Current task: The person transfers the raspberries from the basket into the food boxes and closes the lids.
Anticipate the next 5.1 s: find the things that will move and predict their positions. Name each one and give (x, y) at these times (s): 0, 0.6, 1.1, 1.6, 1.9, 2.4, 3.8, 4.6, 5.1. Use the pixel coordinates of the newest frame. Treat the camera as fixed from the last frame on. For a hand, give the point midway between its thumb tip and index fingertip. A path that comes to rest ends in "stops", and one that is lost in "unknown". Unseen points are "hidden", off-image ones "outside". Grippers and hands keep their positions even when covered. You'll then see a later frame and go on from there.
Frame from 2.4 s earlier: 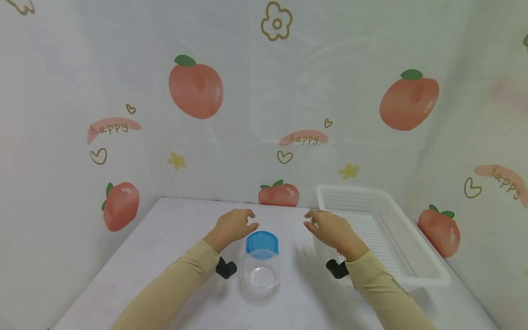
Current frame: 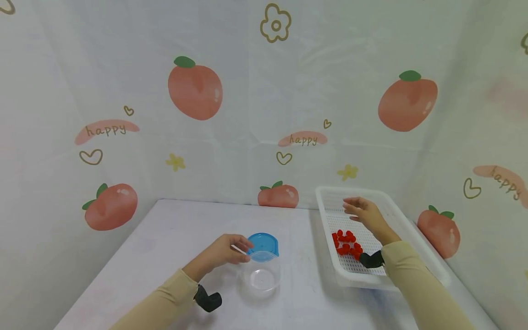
red raspberry: (357, 246) (357, 246) (357, 246) (357, 246) (357, 246) (357, 245) (355, 234) (346, 208) (325, 207)
right hand: (343, 203) (345, 217) (355, 228) (357, 236) (357, 241) (357, 247) (355, 236) (344, 211) (323, 209)

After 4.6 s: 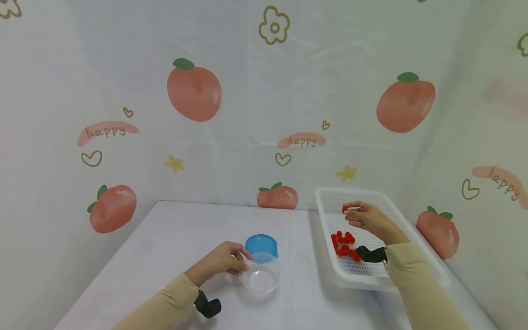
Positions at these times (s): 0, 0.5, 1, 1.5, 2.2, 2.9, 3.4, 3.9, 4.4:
red raspberry: (345, 209) (324, 208) (305, 220) (284, 247) (279, 262) (255, 280) stops
right hand: (343, 212) (322, 210) (301, 224) (280, 250) (274, 263) (274, 265) (274, 265) (274, 262) (288, 236)

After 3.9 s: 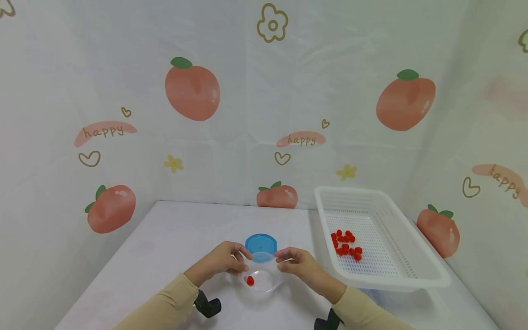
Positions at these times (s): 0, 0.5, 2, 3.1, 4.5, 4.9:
right hand: (274, 262) (287, 236) (356, 222) (352, 242) stops

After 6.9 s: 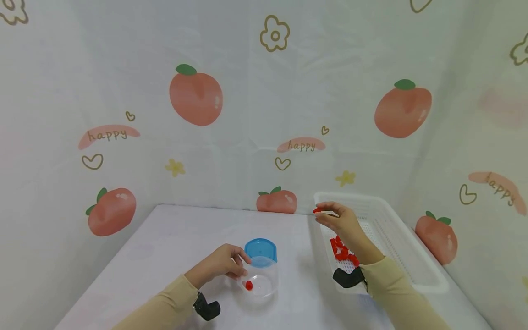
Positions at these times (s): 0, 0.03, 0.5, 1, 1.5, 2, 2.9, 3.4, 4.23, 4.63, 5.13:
red raspberry: (318, 211) (315, 212) (293, 228) (279, 251) (273, 262) (272, 265) (268, 284) stops
right hand: (314, 213) (313, 214) (290, 230) (275, 253) (269, 264) (267, 266) (267, 268) (273, 257) (344, 192) (352, 203) (351, 220)

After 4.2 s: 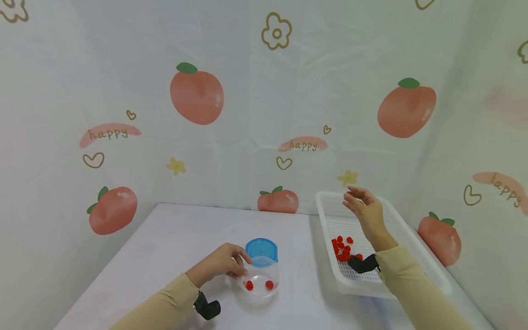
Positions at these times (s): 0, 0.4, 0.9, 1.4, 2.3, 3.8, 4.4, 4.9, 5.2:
red raspberry: (350, 240) (350, 240) (350, 240) (350, 240) (349, 241) (341, 201) (326, 198) (307, 211) (293, 226)
right hand: (345, 192) (354, 203) (353, 221) (346, 234) (348, 247) (340, 203) (326, 199) (305, 213) (289, 229)

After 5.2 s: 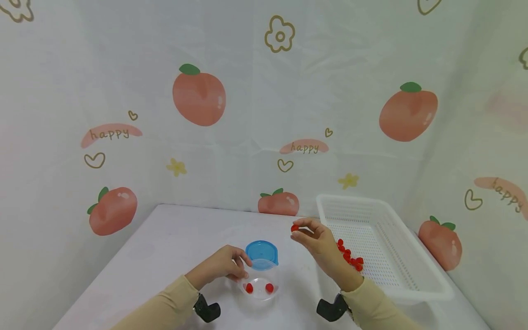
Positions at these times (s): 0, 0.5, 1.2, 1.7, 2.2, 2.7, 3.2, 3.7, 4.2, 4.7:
red raspberry: (295, 228) (279, 258) (272, 271) (270, 274) (268, 293) stops
right hand: (291, 231) (274, 260) (267, 273) (265, 275) (266, 275) (268, 270) (282, 245) (334, 198) (342, 210) (338, 232)

